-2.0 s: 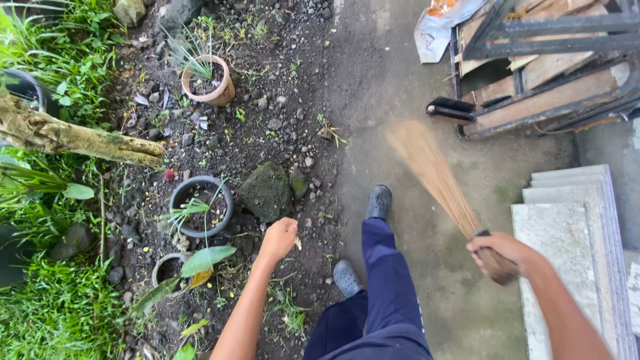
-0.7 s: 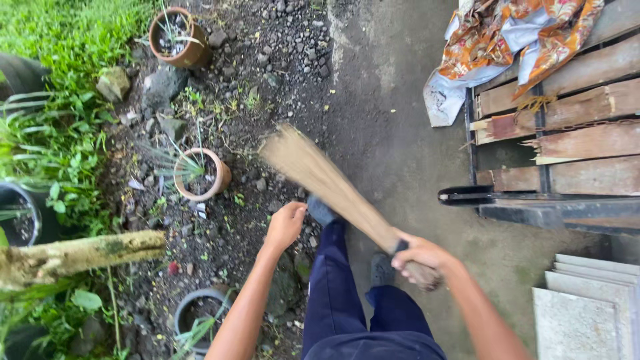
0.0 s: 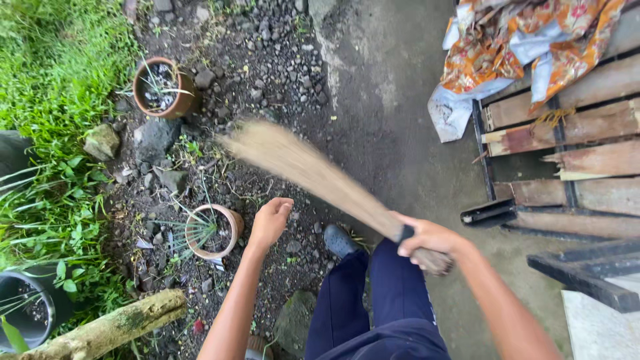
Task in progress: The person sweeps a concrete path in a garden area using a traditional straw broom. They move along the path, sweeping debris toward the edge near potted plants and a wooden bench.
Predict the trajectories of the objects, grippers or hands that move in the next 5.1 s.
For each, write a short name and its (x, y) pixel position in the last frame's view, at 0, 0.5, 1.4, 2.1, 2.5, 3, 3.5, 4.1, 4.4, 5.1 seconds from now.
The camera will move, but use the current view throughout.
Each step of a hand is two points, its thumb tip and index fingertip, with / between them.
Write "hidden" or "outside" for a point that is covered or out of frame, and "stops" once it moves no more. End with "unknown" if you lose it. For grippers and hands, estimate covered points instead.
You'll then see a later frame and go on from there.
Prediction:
straw broom: (335, 192) (326, 168) (335, 76) (314, 26) outside outside outside outside outside outside
left hand: (287, 205)/(290, 200) (284, 167)/(287, 168) (326, 36)/(327, 38) (304, 46)/(304, 47) (285, 37)/(285, 41) (291, 19)/(294, 24) (278, 8)/(282, 15) outside outside outside
right hand: (402, 251)/(392, 213) (357, 203)/(352, 184) (403, 99)/(385, 95) (366, 61)/(363, 60) (382, 41)/(386, 46) (419, 23)/(420, 28) (358, 11)/(359, 13) outside outside outside

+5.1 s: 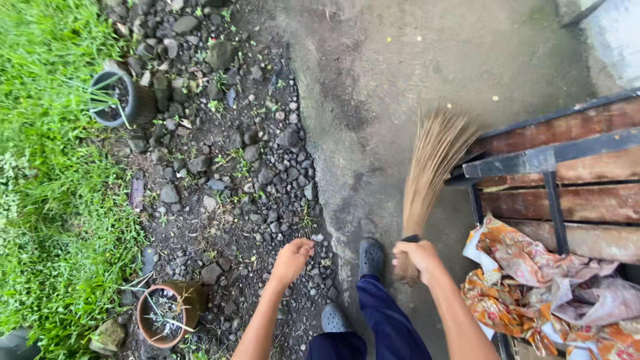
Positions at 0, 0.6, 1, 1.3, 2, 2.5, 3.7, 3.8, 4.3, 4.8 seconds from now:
straw broom: (422, 192) (441, 165) (309, 178) (418, 135) (345, 109) (336, 101) outside outside outside outside
left hand: (305, 244)/(310, 242) (298, 210)/(300, 210) (270, 179)/(274, 179) (262, 161)/(267, 162) (267, 131)/(271, 130) (270, 86)/(273, 88) outside outside outside outside
right hand: (394, 250)/(396, 252) (414, 222)/(415, 223) (334, 227)/(336, 222) (409, 197)/(411, 198) (373, 186)/(375, 179) (329, 152)/(332, 155) (376, 46)/(373, 44) (415, 24)/(421, 26) (298, 28)/(301, 32) outside

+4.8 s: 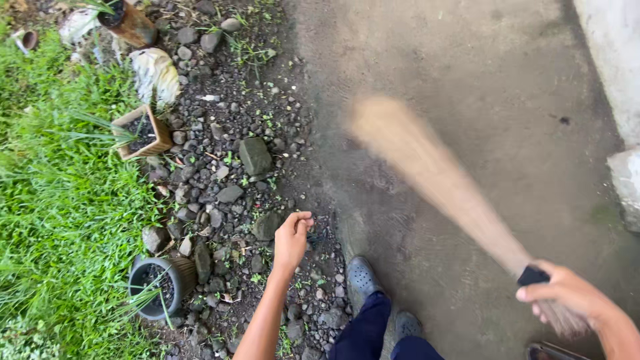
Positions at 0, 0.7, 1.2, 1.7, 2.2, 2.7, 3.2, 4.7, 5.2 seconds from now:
straw broom: (465, 210) (356, 234) (384, 218) (479, 234) (435, 230) (564, 61) (343, 87) outside outside
left hand: (302, 220)/(308, 215) (299, 232)/(304, 226) (336, 249)/(341, 246) (347, 217)/(353, 213) (442, 180)/(443, 174) (406, 96)/(408, 93) (361, 119)/(359, 121) (315, 55)/(313, 57) (344, 94)/(340, 97)
right hand: (511, 292)/(515, 280) (430, 307)/(418, 279) (391, 282)/(391, 281) (556, 317)/(550, 300) (455, 290)/(456, 291) (591, 116)/(589, 121) (409, 112)/(405, 116) outside outside

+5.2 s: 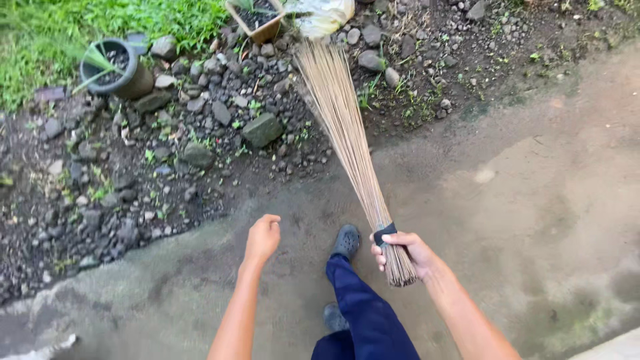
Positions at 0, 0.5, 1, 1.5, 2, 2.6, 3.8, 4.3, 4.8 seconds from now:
straw broom: (358, 165) outside (300, 259) outside (185, 269) (162, 251) outside (32, 253) outside
left hand: (275, 225)/(277, 220) (269, 299)/(271, 290) outside outside outside outside outside outside outside
right hand: (385, 234)/(375, 238) outside (326, 294)/(331, 295) outside (222, 319)/(232, 321) (197, 262)/(208, 262) outside (61, 264)/(78, 261) outside

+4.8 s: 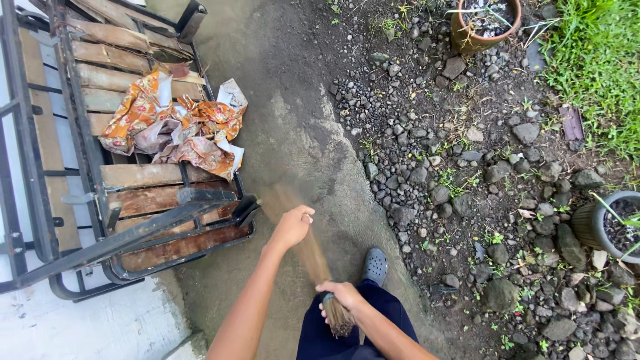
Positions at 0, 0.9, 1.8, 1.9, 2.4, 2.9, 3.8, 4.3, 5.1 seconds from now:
straw broom: (310, 258) (309, 186) (290, 154) (332, 125) (301, 137) (433, 89) (529, 17) (304, 72) (243, 48)
left hand: (305, 216)/(311, 211) (287, 136)/(287, 134) (242, 120)/(246, 120) (241, 122)/(243, 123) (280, 109)/(282, 110) (309, 93)/(310, 93) (331, 41)/(324, 34) (283, 14)/(280, 14) (239, 9)/(242, 15)
right hand: (324, 285)/(325, 292) (318, 198)/(318, 210) (300, 172)/(302, 183) (331, 155)/(332, 165) (308, 160)/(311, 171) (397, 123)/(392, 129) (439, 52)/(434, 61) (314, 86)/(313, 92) (244, 58)/(246, 66)

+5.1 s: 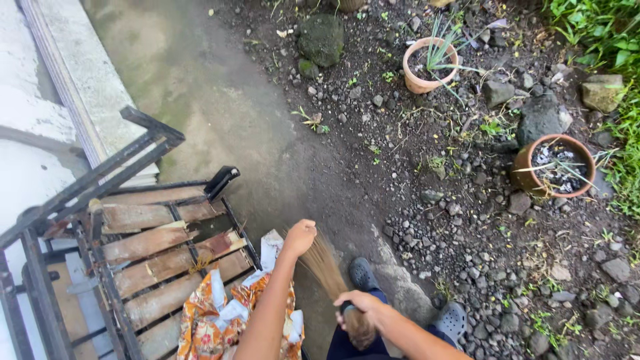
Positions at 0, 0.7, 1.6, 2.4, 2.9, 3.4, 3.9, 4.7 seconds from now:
straw broom: (333, 282) (368, 227) (376, 208) (547, 199) outside outside outside outside
left hand: (314, 229)/(313, 228) (322, 212)/(323, 208) (348, 172)/(347, 171) (392, 159)/(377, 156) (445, 221)/(442, 214) (464, 275)/(461, 267) outside outside
right hand: (340, 299)/(342, 305) (375, 268)/(374, 273) (401, 234)/(402, 241) (531, 253)/(514, 249) outside (436, 358)/(435, 355) outside outside

